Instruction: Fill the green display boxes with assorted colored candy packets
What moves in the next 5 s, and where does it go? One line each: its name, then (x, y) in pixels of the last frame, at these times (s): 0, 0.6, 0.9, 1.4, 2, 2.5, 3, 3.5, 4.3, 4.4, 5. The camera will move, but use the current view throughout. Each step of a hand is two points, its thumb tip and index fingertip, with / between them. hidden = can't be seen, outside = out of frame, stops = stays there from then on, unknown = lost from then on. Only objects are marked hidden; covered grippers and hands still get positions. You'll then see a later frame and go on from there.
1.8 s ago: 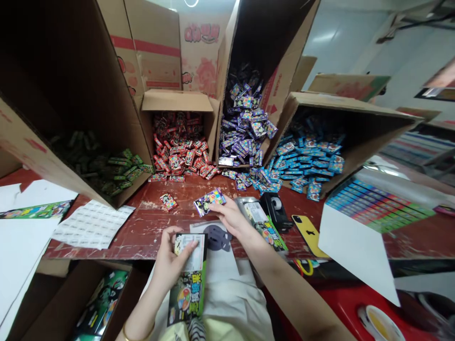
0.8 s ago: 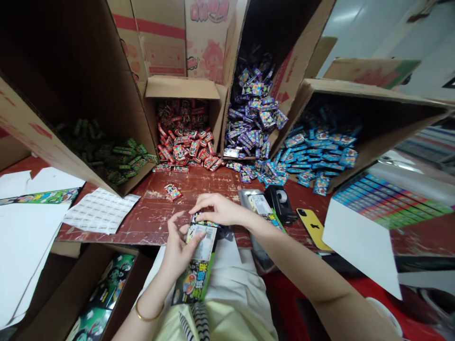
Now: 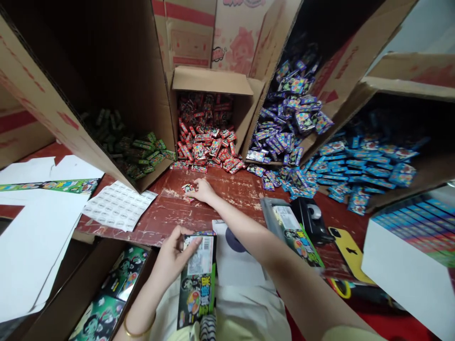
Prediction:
green display box: (198, 279) (194, 279) (198, 283) (199, 283) (198, 276) (198, 277) (202, 278) (196, 281) (176, 261) (183, 261) (204, 283)
red candy packet: (190, 191) (214, 214) (213, 221) (209, 220) (219, 204) (206, 223) (210, 226) (195, 237) hidden hidden hidden
green candy packet: hidden hidden hidden hidden hidden hidden hidden hidden (178, 175) (192, 181) (205, 226)
left hand: (196, 240)/(190, 236) (191, 241)/(183, 235) (198, 248)/(190, 238) (200, 246)/(194, 239) (199, 233)/(190, 237) (202, 239)/(189, 230) (209, 245)/(193, 225) (199, 242)/(189, 230) (170, 231)/(163, 231) (180, 230)/(172, 226) (207, 243)/(188, 222)
right hand: (185, 195)/(192, 191) (218, 222)/(216, 214) (217, 227)/(211, 219) (217, 226)/(213, 222) (215, 213)/(216, 206) (210, 220)/(207, 202) (218, 230)/(199, 215) (207, 243)/(205, 235) (177, 172)/(182, 163) (193, 178)/(201, 167) (212, 231)/(206, 217)

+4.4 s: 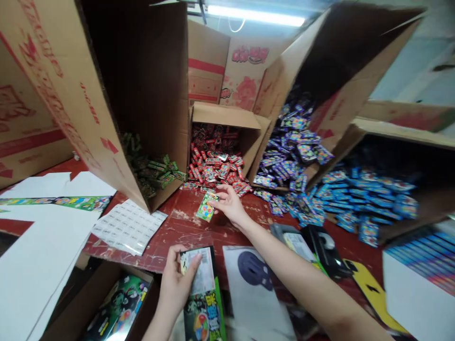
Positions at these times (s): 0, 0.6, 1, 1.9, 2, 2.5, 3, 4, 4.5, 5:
green display box: (202, 296) (226, 325) (228, 336) (230, 336) (229, 337) (224, 334) (225, 340) (222, 337) (223, 317) (222, 315)
green candy packet: (208, 206) (225, 255) (223, 267) hidden hidden hidden hidden hidden hidden hidden
left hand: (198, 258)/(188, 253) (227, 274)/(206, 249) (227, 279)/(212, 262) (226, 287)/(217, 271) (226, 287)/(216, 270) (213, 284)/(196, 264) (209, 280)/(202, 272) (215, 270)/(211, 268) (232, 257)/(228, 259) (231, 256)/(227, 259)
right hand: (211, 203)/(217, 191) (233, 261)/(225, 245) (235, 275)/(228, 263) (246, 293)/(244, 271) (245, 292)/(244, 273) (230, 274)/(229, 268) (225, 275)/(219, 270) (231, 255)/(229, 253) (234, 249)/(236, 246) (229, 255)/(225, 229)

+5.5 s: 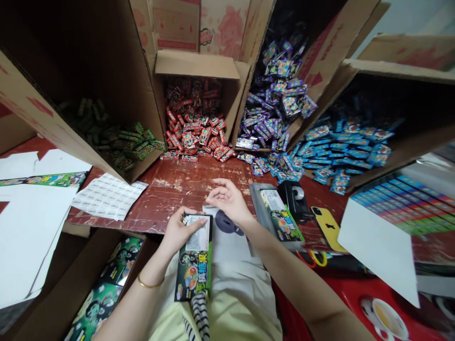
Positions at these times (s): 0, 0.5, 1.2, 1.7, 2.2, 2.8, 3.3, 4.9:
green display box: (194, 258) (195, 264) (204, 220) (225, 225) (228, 224) (231, 292) (228, 292) (231, 288)
left hand: (205, 220)/(196, 216) (206, 225)/(195, 220) (157, 217)/(149, 199) (208, 247)/(207, 242) (204, 232)/(189, 199) (229, 241)/(221, 238) (227, 243)/(224, 235) (241, 245)/(221, 224)
right hand: (207, 201)/(213, 183) (201, 220)/(202, 197) (233, 220)/(238, 194) (259, 222)/(257, 207) (251, 250)/(252, 224) (247, 231)/(236, 218) (240, 245)/(249, 210) (229, 233)/(229, 228)

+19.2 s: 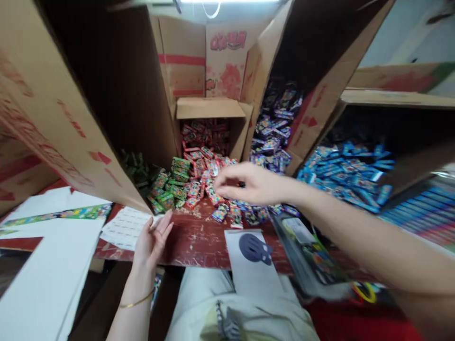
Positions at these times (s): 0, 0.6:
left hand: (157, 221)/(164, 215) (230, 237)/(224, 227)

